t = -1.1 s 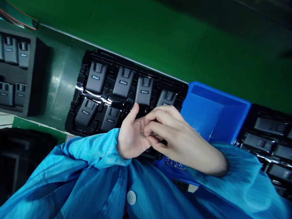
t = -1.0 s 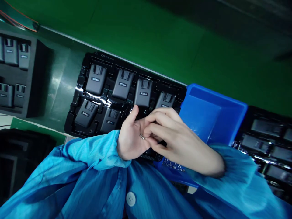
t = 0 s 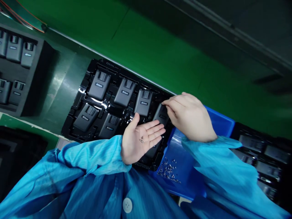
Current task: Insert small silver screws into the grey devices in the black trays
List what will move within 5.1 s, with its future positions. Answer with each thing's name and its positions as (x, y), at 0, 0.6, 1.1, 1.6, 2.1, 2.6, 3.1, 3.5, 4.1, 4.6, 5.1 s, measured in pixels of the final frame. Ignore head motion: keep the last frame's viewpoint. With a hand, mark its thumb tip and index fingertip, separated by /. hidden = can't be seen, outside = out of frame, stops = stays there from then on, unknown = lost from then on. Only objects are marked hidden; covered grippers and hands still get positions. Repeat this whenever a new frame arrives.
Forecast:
small bunch of silver screws: (142, 141) (140, 142) (134, 136) (129, 131) (128, 130) (127, 129) (128, 132) (126, 134) (127, 134) (127, 134) (123, 132)
left hand: (137, 113)/(160, 121) (134, 113)/(168, 119) (130, 113)/(156, 118) (120, 105)/(143, 109) (119, 105)/(142, 108) (118, 104)/(141, 108) (119, 107)/(146, 110) (120, 109)/(147, 111) (119, 106)/(142, 110) (118, 107)/(141, 109) (114, 106)/(139, 107)
right hand: (168, 106)/(160, 105) (146, 140)/(145, 141) (144, 134)/(141, 137) (159, 90)/(157, 94) (155, 90)/(153, 95) (158, 101)/(152, 91) (131, 130)/(130, 131) (129, 131)/(129, 134) (147, 88)/(148, 91) (140, 88)/(140, 91) (132, 122)/(130, 121)

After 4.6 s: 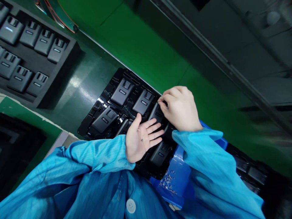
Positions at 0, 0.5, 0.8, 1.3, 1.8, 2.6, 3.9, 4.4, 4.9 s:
left hand: (139, 114)/(157, 119) (135, 113)/(156, 117) (134, 113)/(154, 117) (141, 103)/(159, 111) (142, 129)/(148, 105) (142, 129)/(147, 106) (167, 195)/(162, 190) unknown
right hand: (160, 100)/(157, 102) (155, 130)/(153, 130) (143, 140)/(143, 143) (149, 134)/(146, 135) (156, 94)/(153, 96) (152, 96)/(151, 99) (175, 175)/(173, 167) unknown

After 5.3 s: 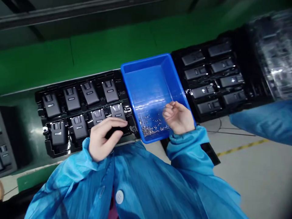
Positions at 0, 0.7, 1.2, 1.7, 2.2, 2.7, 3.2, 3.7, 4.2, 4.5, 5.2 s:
small bunch of silver screws: hidden (122, 121) (119, 126) (85, 137) (79, 141) (82, 140) (77, 133) (79, 132) (69, 134) (62, 137) (59, 143)
left hand: (122, 131)/(127, 126) (116, 106)/(134, 98) (112, 109)/(129, 101) (72, 120)/(90, 106) (69, 124)/(80, 113) (73, 123)/(80, 110) (63, 121)/(74, 110) (66, 119)/(76, 109) (55, 121)/(66, 107) (47, 125)/(56, 109) (59, 126)/(40, 131)
right hand: (173, 101)/(175, 105) (142, 101)/(142, 123) (159, 91)/(161, 115) (146, 115)/(142, 111) (73, 135)/(73, 136) (66, 138)/(69, 138) (63, 93)/(70, 94) (66, 95)/(73, 95) (48, 102)/(53, 103) (51, 135)/(55, 134) (52, 139)/(58, 139)

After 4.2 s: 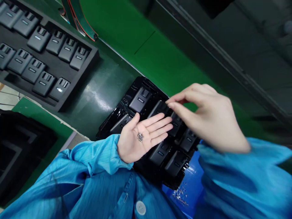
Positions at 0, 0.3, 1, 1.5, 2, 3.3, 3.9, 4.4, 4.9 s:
small bunch of silver screws: (140, 137) (140, 139) (140, 147) (139, 145) (126, 132) (127, 129) (130, 134) (129, 136) (124, 131)
left hand: (139, 113)/(163, 115) (136, 113)/(165, 114) (140, 123)/(158, 134) (140, 122)/(164, 126) (126, 109)/(142, 107) (123, 106)/(144, 104) (128, 112)/(150, 108) (129, 114)/(148, 112) (126, 110)/(138, 106)
right hand: (168, 103)/(166, 106) (149, 139)/(148, 137) (145, 142)/(145, 144) (147, 140)/(146, 145) (162, 99)/(163, 102) (154, 112)/(151, 110) (136, 133)/(135, 137) (133, 134)/(133, 139) (149, 88)/(149, 91)

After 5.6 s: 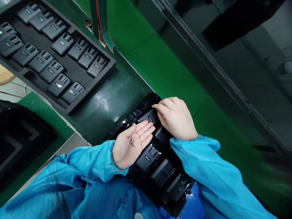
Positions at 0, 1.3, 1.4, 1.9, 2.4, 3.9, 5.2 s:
right hand: (157, 107)/(152, 108) (152, 107)/(151, 109) (150, 107)/(150, 109) (150, 107)/(150, 108) (151, 105)/(150, 107) (150, 108)/(148, 110) (144, 108)/(144, 110)

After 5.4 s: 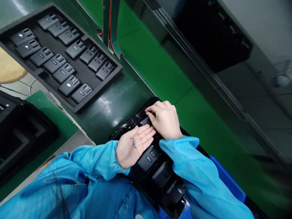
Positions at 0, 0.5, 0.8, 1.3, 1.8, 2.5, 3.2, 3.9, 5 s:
single silver screw: hidden hidden hidden hidden hidden hidden (155, 137) (159, 143) hidden
left hand: (138, 125)/(149, 125) (138, 125)/(148, 124) (137, 125)/(148, 124) (137, 125)/(148, 124) (137, 125)/(149, 125) (137, 125)/(148, 125) (162, 136)/(156, 141) (167, 142)/(153, 146) (146, 132)/(150, 124)
right hand: (148, 111)/(146, 112) (146, 110)/(145, 112) (145, 110)/(145, 112) (147, 109)/(145, 112) (149, 110)/(147, 113) (147, 110)/(145, 113) (154, 136)/(157, 139) (163, 143)/(162, 145) (159, 109)/(158, 112)

